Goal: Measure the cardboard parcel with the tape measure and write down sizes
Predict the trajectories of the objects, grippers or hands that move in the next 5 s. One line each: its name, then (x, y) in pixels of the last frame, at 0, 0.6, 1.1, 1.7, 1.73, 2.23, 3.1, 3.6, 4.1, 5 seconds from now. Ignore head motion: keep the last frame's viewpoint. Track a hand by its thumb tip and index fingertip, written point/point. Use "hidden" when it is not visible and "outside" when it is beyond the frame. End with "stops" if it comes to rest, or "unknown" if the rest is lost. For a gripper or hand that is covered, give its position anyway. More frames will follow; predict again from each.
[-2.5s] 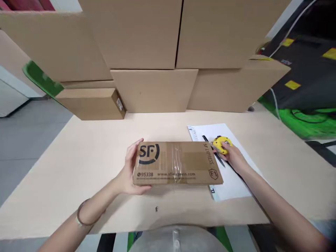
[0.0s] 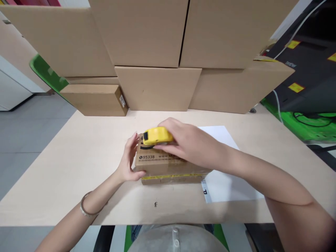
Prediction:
SF Express cardboard parcel: (173, 162) (170, 150) (170, 150) (166, 153) stops
yellow tape measure: (158, 136) (177, 147) (173, 153) stops
black pen: hidden hidden (206, 148) (215, 140) (217, 141) (222, 160) (222, 158) (249, 156) (289, 154) hidden
left hand: (146, 176)/(138, 135) (148, 132)/(152, 134) (146, 133)/(147, 133) (143, 135)/(146, 136) (143, 135)/(146, 136) (143, 134)/(146, 136) (143, 134)/(146, 136) (143, 134)/(145, 136) (143, 134)/(147, 135) (135, 139)/(145, 138)
right hand: (157, 145)/(160, 135) (179, 138)/(182, 136) (211, 158)/(214, 165) (207, 150)/(208, 157) (205, 151)/(207, 156) (196, 166)/(204, 166) (197, 164)/(206, 164) unknown

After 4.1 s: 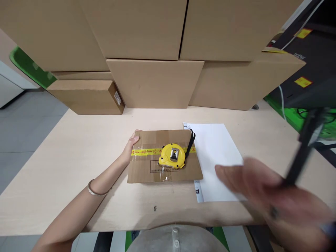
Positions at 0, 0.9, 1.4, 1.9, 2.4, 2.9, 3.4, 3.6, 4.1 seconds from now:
yellow tape measure: (173, 155) (173, 155) (142, 150) (163, 145) (210, 142) (138, 148) (189, 174) (188, 174) (180, 123)
black pen: (300, 157) hidden hidden (204, 169) stops
left hand: (139, 136)/(144, 136) (131, 141)/(142, 139) (122, 140)/(142, 138) (134, 147)/(143, 139) (135, 146)/(143, 139) (123, 139)/(142, 137) (164, 191)/(169, 166) (170, 194)/(172, 182) (175, 202)/(188, 181)
right hand: (241, 204)/(233, 199) (182, 149)/(183, 139) (137, 162)/(132, 146) (158, 154)/(157, 143) (205, 152)/(201, 142) (140, 151)/(132, 148) (191, 177)/(184, 180) (192, 174)/(183, 182) (188, 125)/(174, 129)

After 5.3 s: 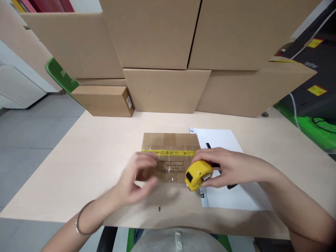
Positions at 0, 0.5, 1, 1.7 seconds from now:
SF Express cardboard parcel: (171, 157) (170, 155) (180, 152) (179, 160)
yellow tape measure: (198, 174) (226, 152) (258, 136) (165, 143)
left hand: (153, 171)/(158, 160) (140, 137)/(155, 138) (150, 175)/(141, 133) (148, 182)/(137, 143)
right hand: (205, 181)/(192, 170) (225, 149)/(212, 146) (254, 138)/(247, 131) (159, 151)/(164, 144)

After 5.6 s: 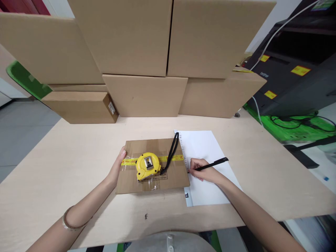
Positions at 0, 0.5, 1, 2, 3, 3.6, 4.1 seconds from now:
yellow tape measure: (148, 166) (148, 166) (148, 166) (151, 165) (198, 150) (194, 151) (130, 153)
black pen: (211, 165) (210, 165) (192, 150) (184, 164) stops
left hand: (127, 149)/(134, 148) (126, 150)/(135, 146) (126, 149)/(133, 144) (115, 149)/(136, 149) (127, 154)/(137, 150) (126, 154)/(137, 150) (115, 148)/(136, 144)
right hand: (189, 172)/(195, 172) (189, 173)/(196, 172) (188, 158)/(201, 168) (144, 177)/(144, 154) (193, 158)/(194, 151) (185, 160)/(188, 154) (127, 161)/(127, 155)

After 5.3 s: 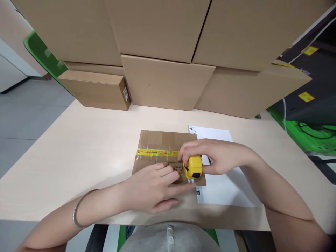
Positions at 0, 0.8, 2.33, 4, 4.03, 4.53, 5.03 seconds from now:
SF Express cardboard parcel: (168, 157) (169, 156) (173, 150) (175, 155) (175, 155) (172, 159) (167, 166)
yellow tape measure: (194, 167) (186, 120) (259, 154) (229, 148) (223, 147) (143, 134) (163, 162)
left hand: (179, 200)/(194, 186) (180, 205)/(193, 183) (141, 169)/(135, 126) (142, 179)/(142, 142) (142, 179)/(141, 141) (140, 169)/(133, 126) (145, 137)/(154, 141)
right hand: (201, 167)/(188, 170) (182, 121)/(177, 120) (267, 152)/(244, 145) (216, 155)/(223, 151) (216, 155)/(223, 151) (141, 143)/(141, 132) (156, 160)/(159, 151)

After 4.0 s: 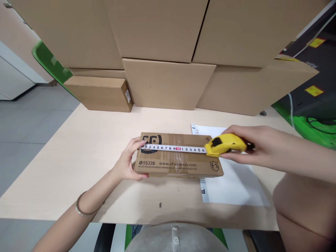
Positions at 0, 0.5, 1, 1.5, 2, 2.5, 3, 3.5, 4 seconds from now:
SF Express cardboard parcel: (178, 155) (175, 158) (171, 166) (172, 158) (171, 159) stops
yellow tape measure: (226, 145) (146, 134) (167, 162) (169, 152) stops
black pen: (218, 172) (218, 172) (218, 172) (218, 172) (215, 148) (235, 164) stops
left hand: (147, 179)/(145, 142) (145, 169)/(136, 127) (149, 137)/(158, 141) (147, 138)/(150, 137) (147, 137)/(153, 137) (139, 131)/(151, 133) (139, 132)/(148, 135) stops
right hand: (220, 153)/(227, 149) (145, 143)/(144, 133) (159, 160)/(162, 151) (198, 131)/(207, 138) (212, 153)/(217, 161) (204, 168)/(212, 167) (205, 173)/(212, 172) stops

